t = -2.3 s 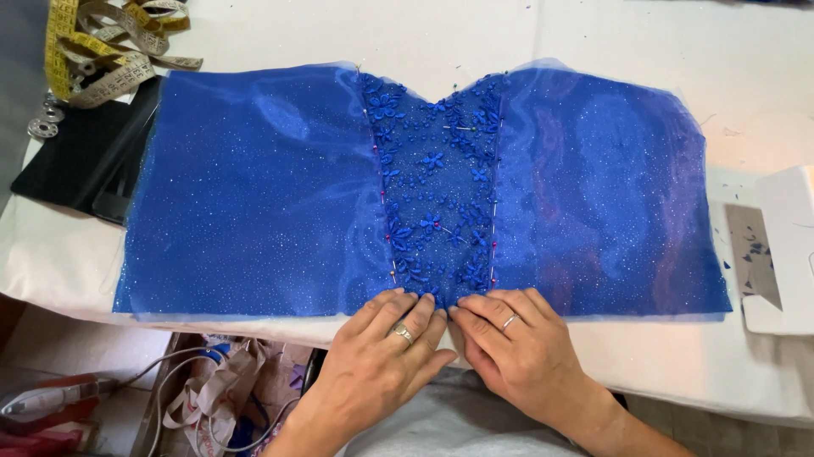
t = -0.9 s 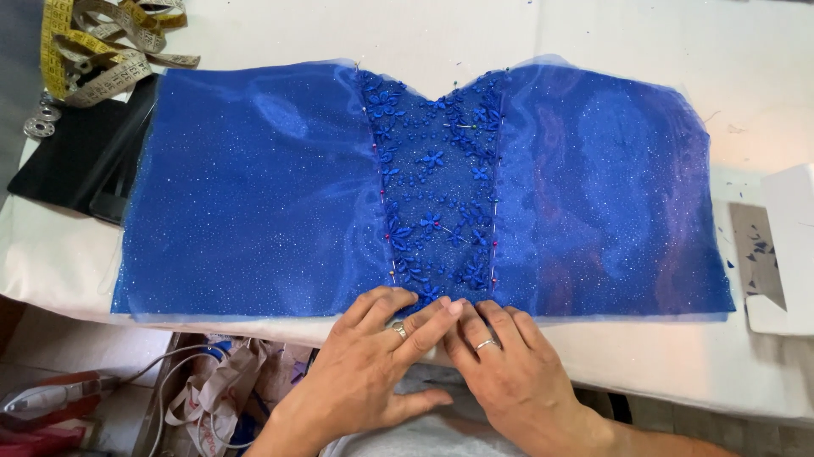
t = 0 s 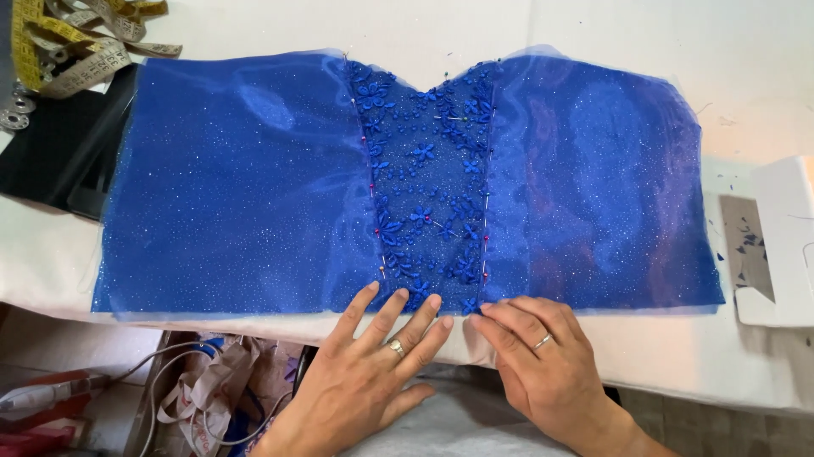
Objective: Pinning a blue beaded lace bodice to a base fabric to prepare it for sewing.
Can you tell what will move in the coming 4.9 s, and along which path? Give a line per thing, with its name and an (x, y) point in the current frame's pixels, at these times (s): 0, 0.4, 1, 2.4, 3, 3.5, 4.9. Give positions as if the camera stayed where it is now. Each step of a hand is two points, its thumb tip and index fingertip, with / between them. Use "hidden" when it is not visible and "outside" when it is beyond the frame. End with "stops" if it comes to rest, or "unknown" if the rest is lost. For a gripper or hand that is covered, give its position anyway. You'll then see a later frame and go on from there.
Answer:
left hand: (435, 393)/(450, 321) (448, 388)/(428, 310) (419, 309)/(435, 287) (468, 395)/(449, 299) (467, 401)/(453, 293) (272, 109)/(203, 69) (224, 111)/(198, 66)
right hand: (498, 336)/(476, 316) (480, 336)/(461, 318) (448, 310)/(449, 300) (464, 333)/(453, 299) (469, 350)/(467, 301) (589, 136)/(614, 64) (673, 79)/(746, 63)

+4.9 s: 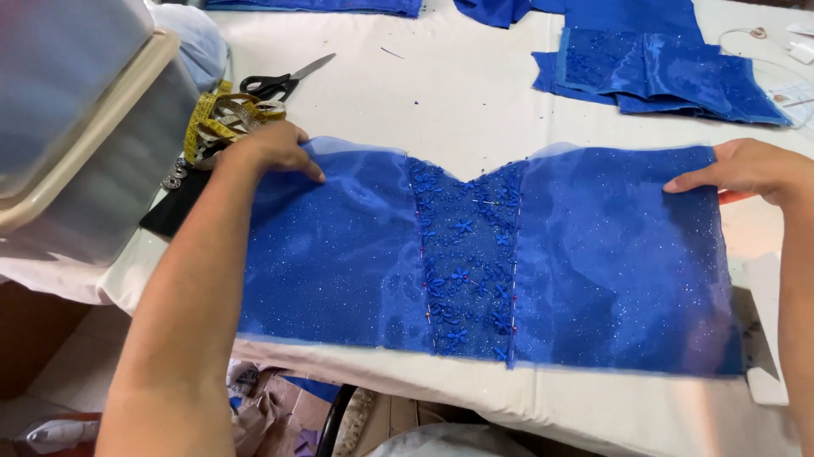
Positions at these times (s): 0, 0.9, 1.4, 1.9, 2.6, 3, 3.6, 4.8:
blue beaded lace bodice: (466, 259) (497, 239) (501, 217) (497, 204) (493, 190) (505, 154) stops
left hand: (323, 183)/(308, 153) (351, 176)/(337, 171) (314, 130)/(308, 125) (327, 126)/(310, 122) (320, 89)/(317, 118) (296, 53)/(296, 89) stops
right hand: (661, 183)/(717, 175) (662, 167)/(718, 153) (689, 148)/(701, 151) (686, 161)/(705, 167) (698, 131)/(698, 152) (739, 118)/(730, 155) (751, 125)/(737, 157) (748, 120)/(738, 157)

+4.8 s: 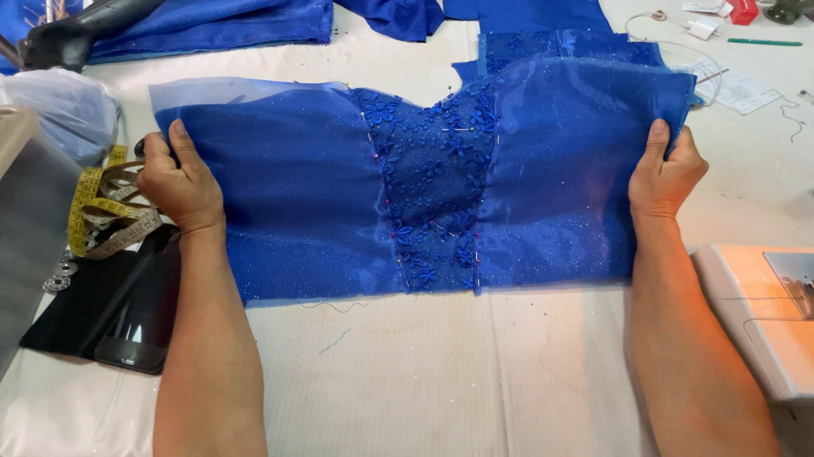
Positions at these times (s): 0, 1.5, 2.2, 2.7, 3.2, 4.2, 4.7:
left hand: (172, 124)/(181, 162) (219, 149)/(220, 169) (192, 137)/(198, 163) (195, 136)/(199, 164) (253, 184)/(207, 200) (213, 170)/(204, 195) (221, 176)/(180, 198)
right hand: (665, 120)/(663, 157) (620, 138)/(617, 158) (639, 128)/(657, 168) (639, 129)/(659, 168) (598, 164)/(623, 179) (634, 146)/(640, 158) (630, 168)/(662, 159)

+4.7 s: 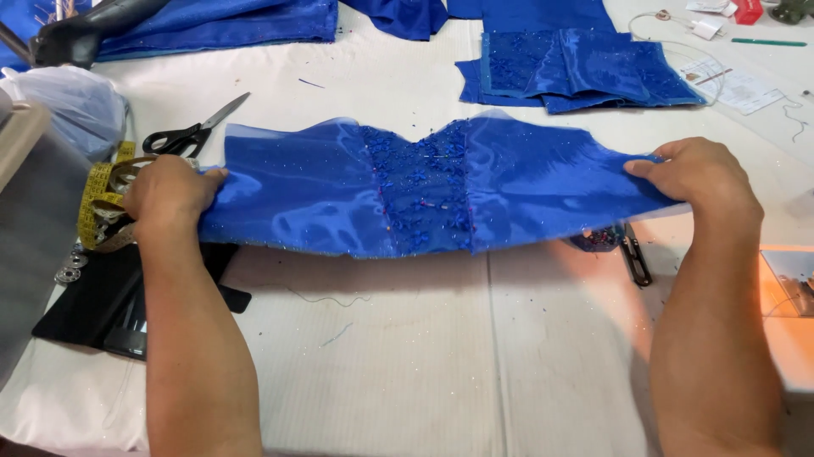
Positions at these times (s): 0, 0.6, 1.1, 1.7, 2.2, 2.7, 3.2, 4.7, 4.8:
blue beaded lace bodice: (422, 190) (415, 289) (416, 302) (416, 302) (419, 302) (418, 299) (417, 299) stops
left hand: (229, 168)/(188, 189) (179, 278)/(149, 295) (366, 199)/(353, 176) (381, 217)/(347, 195) (358, 204)/(336, 184) (352, 202)/(347, 172) (344, 196)/(351, 185) (339, 174)/(342, 153) (339, 172)/(343, 152)
right hand: (628, 163)/(661, 154) (652, 308)/(689, 294) (467, 225)/(467, 206) (444, 231)/(462, 200) (452, 186)/(474, 179) (455, 195)/(468, 184) (480, 209)/(475, 193) (486, 175)/(475, 161) (486, 175)/(475, 161)

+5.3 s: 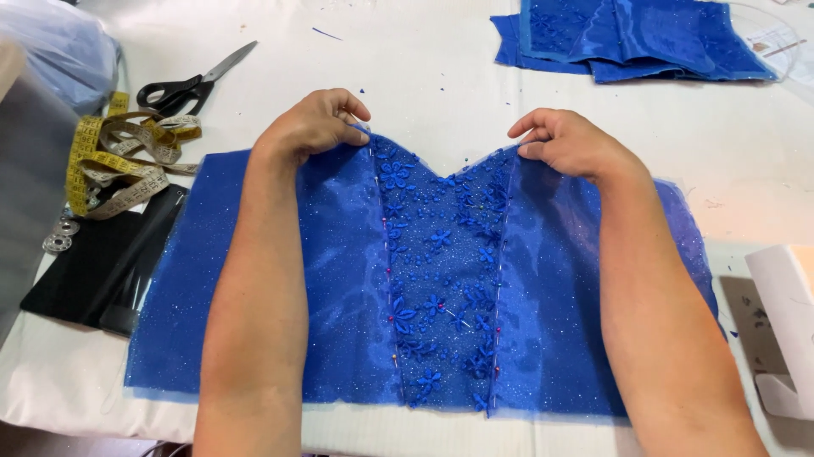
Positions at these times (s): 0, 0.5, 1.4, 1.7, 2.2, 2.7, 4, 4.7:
left hand: (359, 143)/(364, 120) (359, 150)/(366, 128) (364, 163)/(371, 147) stops
right hand: (527, 153)/(514, 136) (524, 156)/(512, 140) (496, 238)/(489, 223) (496, 248)/(483, 235) (490, 247)/(478, 233) (453, 230)/(455, 231) (465, 257)/(463, 251) (455, 242)/(456, 251)

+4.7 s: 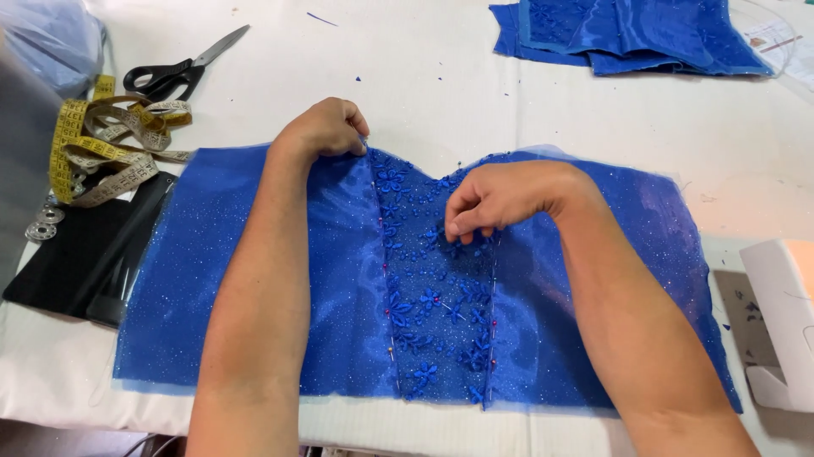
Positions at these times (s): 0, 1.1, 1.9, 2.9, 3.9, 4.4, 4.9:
left hand: (359, 155)/(367, 139) (357, 155)/(367, 139) (357, 155)/(365, 139) (304, 154)/(296, 139) (291, 147)/(275, 144) (280, 141)/(272, 141) (279, 140)/(271, 134)
right hand: (452, 233)/(454, 242) (477, 209)/(472, 218) (473, 177)/(458, 190) (543, 129)/(561, 152) (572, 159)/(587, 159) (586, 150)/(605, 154) (589, 150)/(609, 155)

